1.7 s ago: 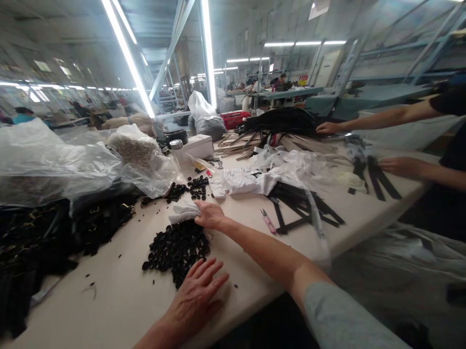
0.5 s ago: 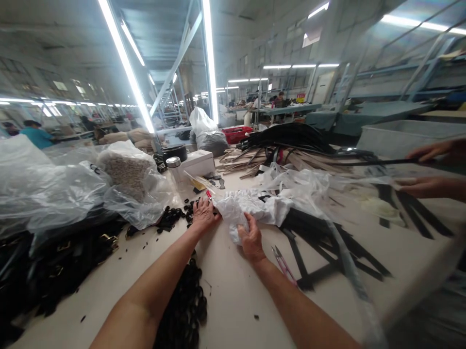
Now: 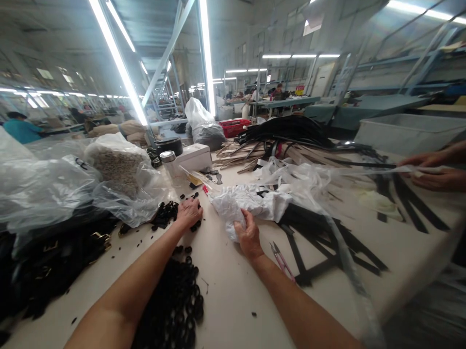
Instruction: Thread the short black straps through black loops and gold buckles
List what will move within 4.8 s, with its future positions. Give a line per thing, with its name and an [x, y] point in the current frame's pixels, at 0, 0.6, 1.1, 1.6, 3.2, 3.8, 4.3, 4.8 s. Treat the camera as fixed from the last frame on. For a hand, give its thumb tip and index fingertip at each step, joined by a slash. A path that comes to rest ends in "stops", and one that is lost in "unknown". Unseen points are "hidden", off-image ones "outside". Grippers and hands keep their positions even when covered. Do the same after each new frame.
white paper buckle packet (wrapper): [229, 211] [226, 214] [222, 217] [215, 222] hidden hidden [201, 245] [211, 233]
pile of small black loops: [175, 271] [174, 272] [165, 284] [163, 291] [157, 287] stops
left hand: [200, 208]/[199, 207] [203, 197]/[204, 192] [187, 222]/[186, 219] [178, 248]/[179, 240] unknown
right hand: [237, 222]/[240, 210] [234, 224]/[236, 211] [229, 226]/[232, 212] [223, 238]/[221, 218] unknown

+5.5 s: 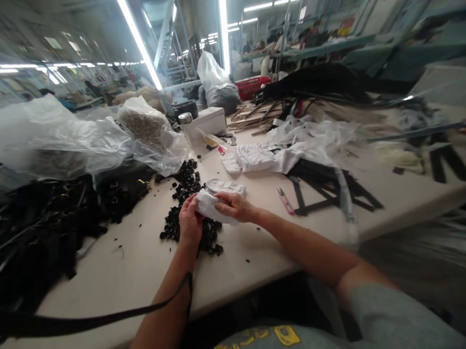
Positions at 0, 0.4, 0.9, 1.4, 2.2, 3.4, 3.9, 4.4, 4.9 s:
white paper buckle packet (wrapper): [214, 207] [218, 199] [216, 203] [228, 200] [257, 166] [262, 141] [262, 139] [255, 136] [256, 137]
left hand: [196, 197]/[197, 195] [209, 203]/[206, 192] [209, 205]/[208, 190] [220, 199]/[215, 193] [250, 167]/[243, 153] [257, 122]/[251, 131] [260, 115]/[253, 125] [259, 114]/[252, 126] [257, 109]/[250, 121]
right hand: [215, 208]/[211, 205] [217, 192]/[219, 199] [219, 195]/[221, 202] [223, 194]/[222, 198] [262, 161]/[256, 165] [258, 161]/[256, 162] [263, 172]/[259, 169] stops

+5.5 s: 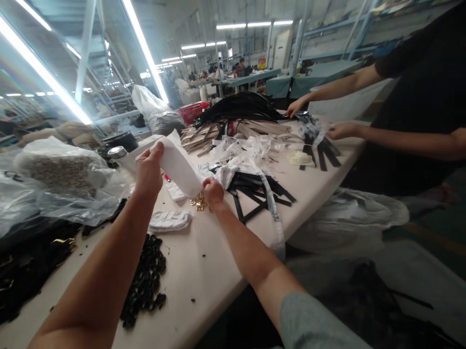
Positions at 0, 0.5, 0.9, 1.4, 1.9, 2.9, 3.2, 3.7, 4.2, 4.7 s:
white paper buckle packet (wrapper): [178, 167] [181, 170] [154, 149] [100, 245] [173, 288] [135, 336] [145, 320] stops
white paper buckle packet: [170, 220] [170, 220] [170, 220] [170, 220] [170, 220] [170, 220] [165, 218] [165, 217] [172, 202] [177, 204]
right hand: [208, 184]/[203, 184] [203, 178]/[198, 179] [185, 199]/[186, 195] [170, 196]/[163, 189] [184, 267]/[182, 255] [132, 294]/[128, 300] [163, 230]/[159, 228] [169, 222]/[171, 216] [167, 197]/[169, 207] [175, 199]/[177, 208]

